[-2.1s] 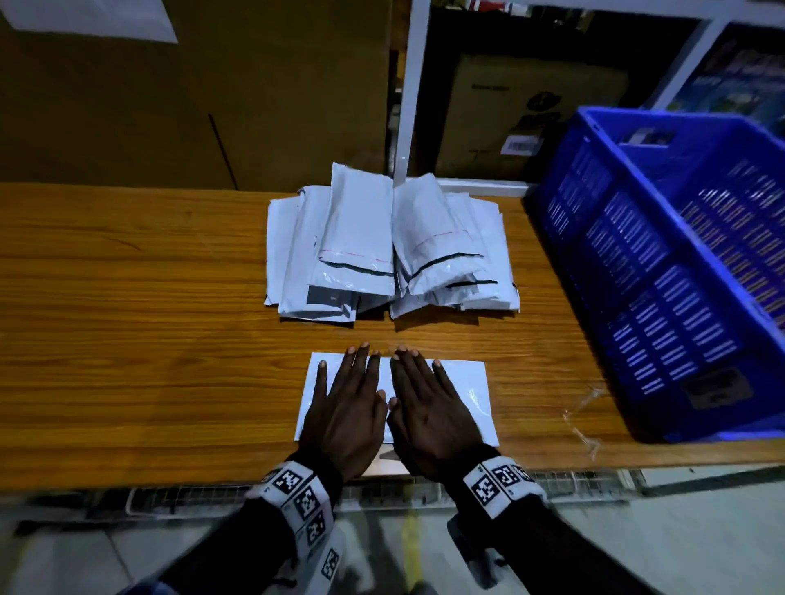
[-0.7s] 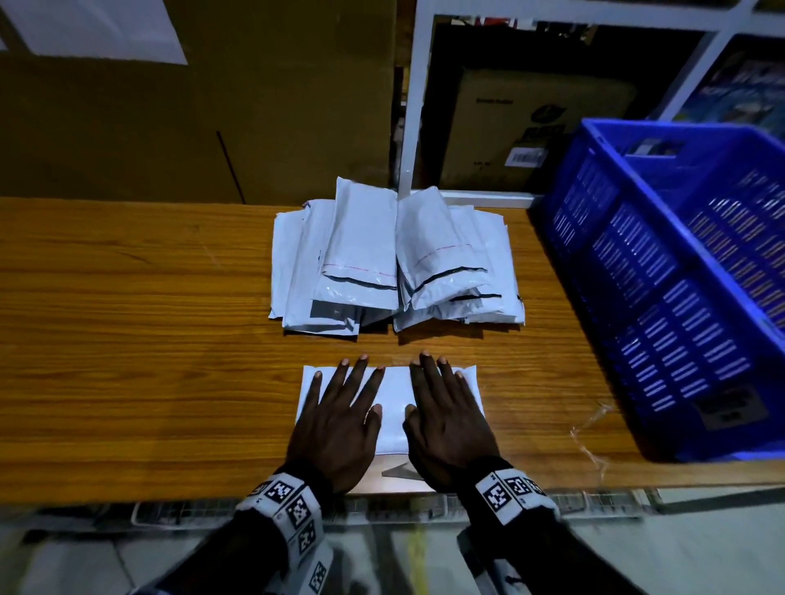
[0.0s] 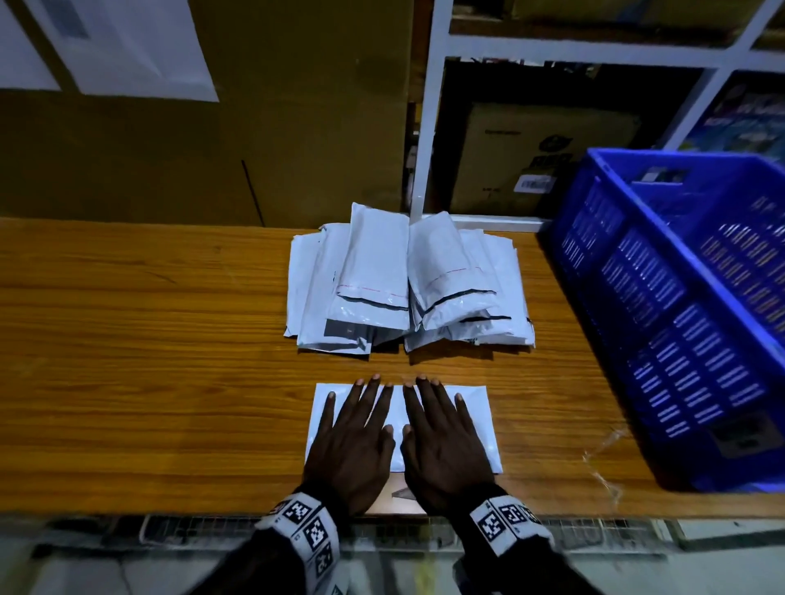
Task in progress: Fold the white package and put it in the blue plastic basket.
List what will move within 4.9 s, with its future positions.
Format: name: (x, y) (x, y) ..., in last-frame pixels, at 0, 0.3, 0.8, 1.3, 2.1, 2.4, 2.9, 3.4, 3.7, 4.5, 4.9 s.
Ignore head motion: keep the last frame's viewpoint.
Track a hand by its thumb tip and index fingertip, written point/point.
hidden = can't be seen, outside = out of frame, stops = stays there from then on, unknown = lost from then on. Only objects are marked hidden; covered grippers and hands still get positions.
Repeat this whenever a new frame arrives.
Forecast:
white plastic mailer package: (401, 427) (401, 426) (400, 428) (405, 429) (402, 430) (402, 383) (419, 435) stops
left hand: (386, 433)/(387, 393) (387, 426)/(386, 390) (392, 423)/(392, 401) (338, 426)/(333, 389) (357, 411)/(357, 378) (345, 388)/(350, 382) (369, 442)/(366, 396) (371, 437)/(367, 404) (389, 431)/(383, 396) (411, 442)/(407, 399) (426, 437)/(420, 397)
right hand: (409, 429)/(411, 389) (412, 430)/(413, 390) (405, 434)/(408, 403) (471, 436)/(478, 398) (447, 424)/(436, 397) (474, 395)/(462, 383) (398, 438)/(399, 414) (389, 448)/(389, 407) (410, 438)/(412, 410) (425, 441)/(433, 398) (447, 432)/(452, 386)

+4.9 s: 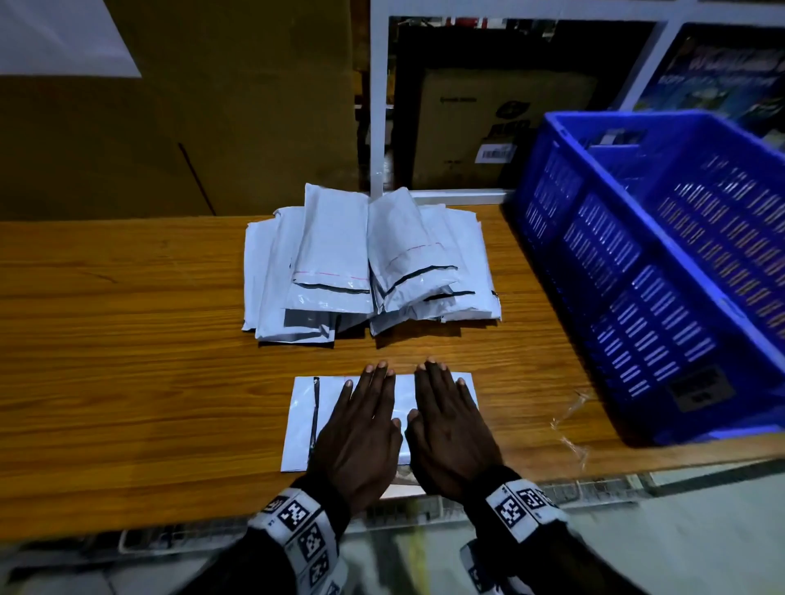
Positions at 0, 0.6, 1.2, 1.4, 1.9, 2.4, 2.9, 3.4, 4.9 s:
white plastic mailer package: (386, 420) (386, 419) (382, 418) (378, 420) (379, 421) (376, 444) (364, 442) (524, 293) (721, 179)
left hand: (395, 420)/(388, 380) (390, 414)/(381, 380) (360, 423)/(359, 384) (323, 424)/(314, 374) (332, 430)/(317, 380) (331, 518)/(330, 443) (293, 477)/(311, 466) (410, 263)/(423, 257) (704, 107)/(708, 109)
right hand: (415, 414)/(420, 366) (411, 410)/(421, 369) (403, 419)/(406, 377) (428, 409)/(440, 367) (437, 421)/(451, 378) (432, 510)/(432, 426) (459, 490)/(429, 466) (664, 353)/(634, 319) (783, 205)/(772, 175)

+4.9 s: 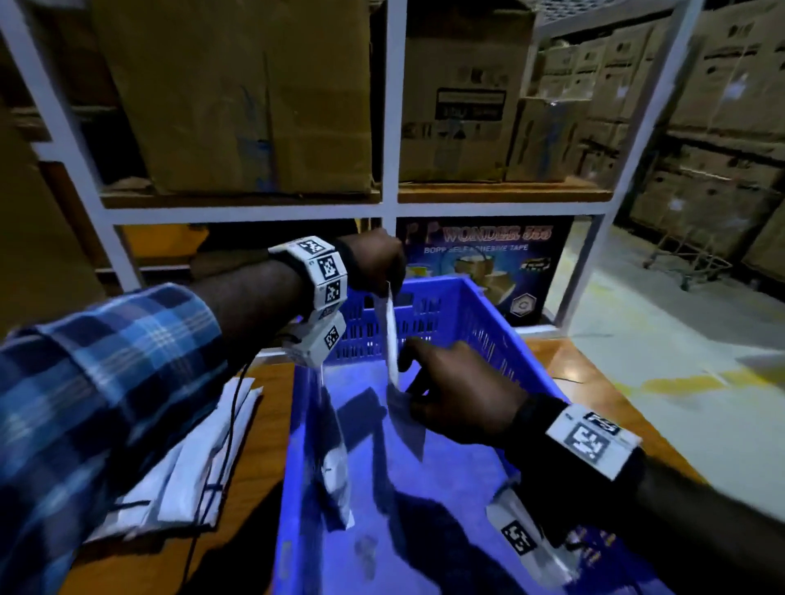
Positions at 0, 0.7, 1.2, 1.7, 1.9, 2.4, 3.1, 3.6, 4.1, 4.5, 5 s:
white plastic mailer package: (395, 362) (352, 438) (353, 455) (350, 458) (350, 458) hidden hidden hidden hidden hidden hidden
white plastic mailer package: (101, 413) (101, 413) (101, 413) (101, 413) (101, 413) (101, 413) (93, 410) (107, 394) outside outside outside
left hand: (383, 292)/(394, 292) (380, 351)/(375, 352) unknown
right hand: (407, 401)/(400, 368) (366, 468)/(366, 447) (361, 499)/(350, 483) (368, 418)/(395, 398) (379, 359)/(406, 341) (104, 359)/(154, 336) outside/(49, 409) (35, 438)/(81, 392) outside outside outside

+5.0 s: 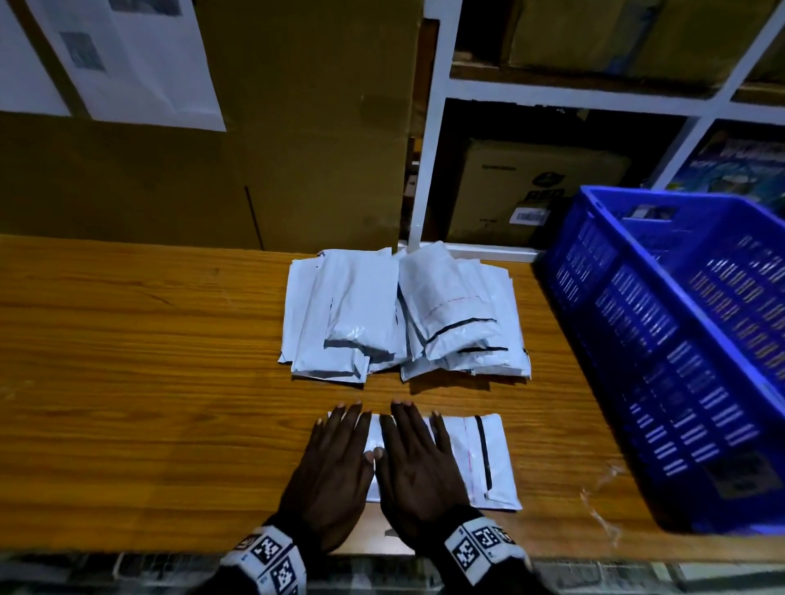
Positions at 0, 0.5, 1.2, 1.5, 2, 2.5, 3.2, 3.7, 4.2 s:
white plastic mailer package: (423, 460) (416, 459) stops
left hand: (370, 447)/(368, 420) (385, 440)/(380, 421) (403, 444)/(398, 425) (416, 457)/(417, 422) (433, 468)/(429, 429) (392, 469)/(389, 429) (436, 472)/(432, 431) (383, 459)/(373, 425) (393, 464)/(385, 425)
right hand: (382, 449)/(385, 425) (409, 437)/(408, 421) (427, 436)/(425, 417) (433, 446)/(433, 413) (452, 453)/(457, 414) (401, 468)/(402, 427) (466, 461)/(472, 425) (433, 453)/(435, 411) (420, 463)/(426, 424)

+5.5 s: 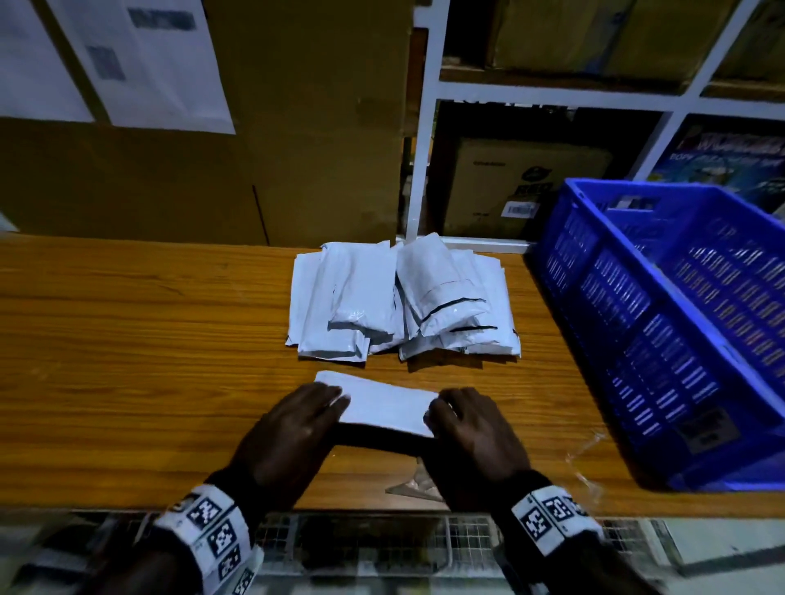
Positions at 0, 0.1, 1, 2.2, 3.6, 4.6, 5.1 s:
white plastic mailer package: (386, 406) (390, 426) (386, 418) stops
left hand: (332, 435)/(345, 402) (327, 460)/(342, 428) (339, 418)/(339, 391) (352, 422)/(351, 396) (397, 420)/(396, 393) (363, 418)/(363, 387) (355, 413)/(357, 393)
right hand: (434, 448)/(438, 430) (438, 494)/(435, 446) (354, 425)/(357, 400) (373, 411)/(373, 393) (416, 410)/(419, 375) (384, 426)/(391, 390) (366, 417)/(371, 390)

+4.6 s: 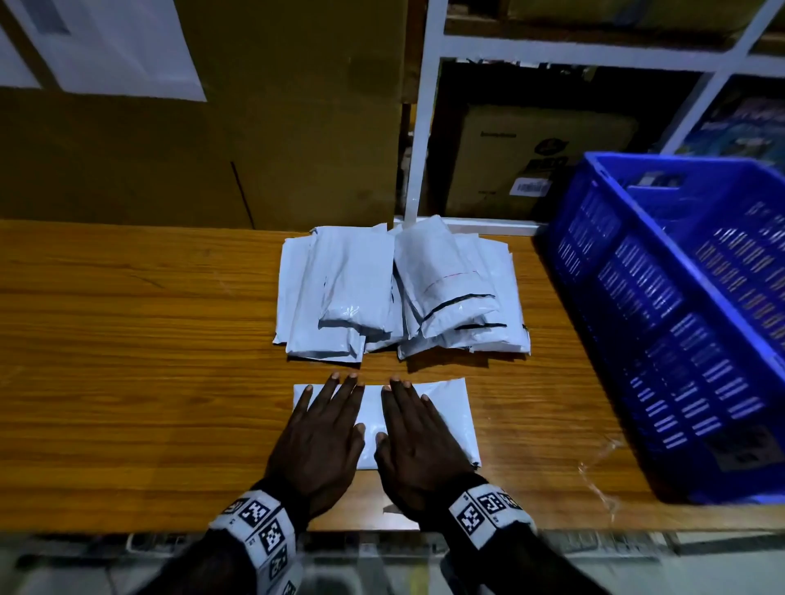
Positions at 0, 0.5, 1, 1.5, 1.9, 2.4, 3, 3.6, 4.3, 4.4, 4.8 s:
white plastic mailer package: (381, 426) (383, 425) (382, 426) (381, 428) (381, 431) (389, 434) (391, 435) (385, 438) (381, 437) (380, 436) (401, 403)
left hand: (358, 428)/(359, 390) (349, 422)/(352, 396) (347, 423)/(349, 399) (382, 440)/(376, 405) (344, 422)/(338, 407) (352, 429)/(357, 398) (385, 435)/(383, 407) (377, 438)/(376, 410) (318, 491)/(341, 426) (306, 489)/(335, 428) (315, 393)/(343, 373)
right hand: (382, 436)/(389, 394) (361, 426)/(367, 394) (425, 425)/(428, 384) (440, 442)/(447, 401) (393, 427)/(397, 386) (365, 428)/(369, 397) (414, 434)/(416, 391) (402, 446)/(405, 413) (411, 501)/(412, 422) (412, 496)/(416, 428) (498, 467)/(471, 425)

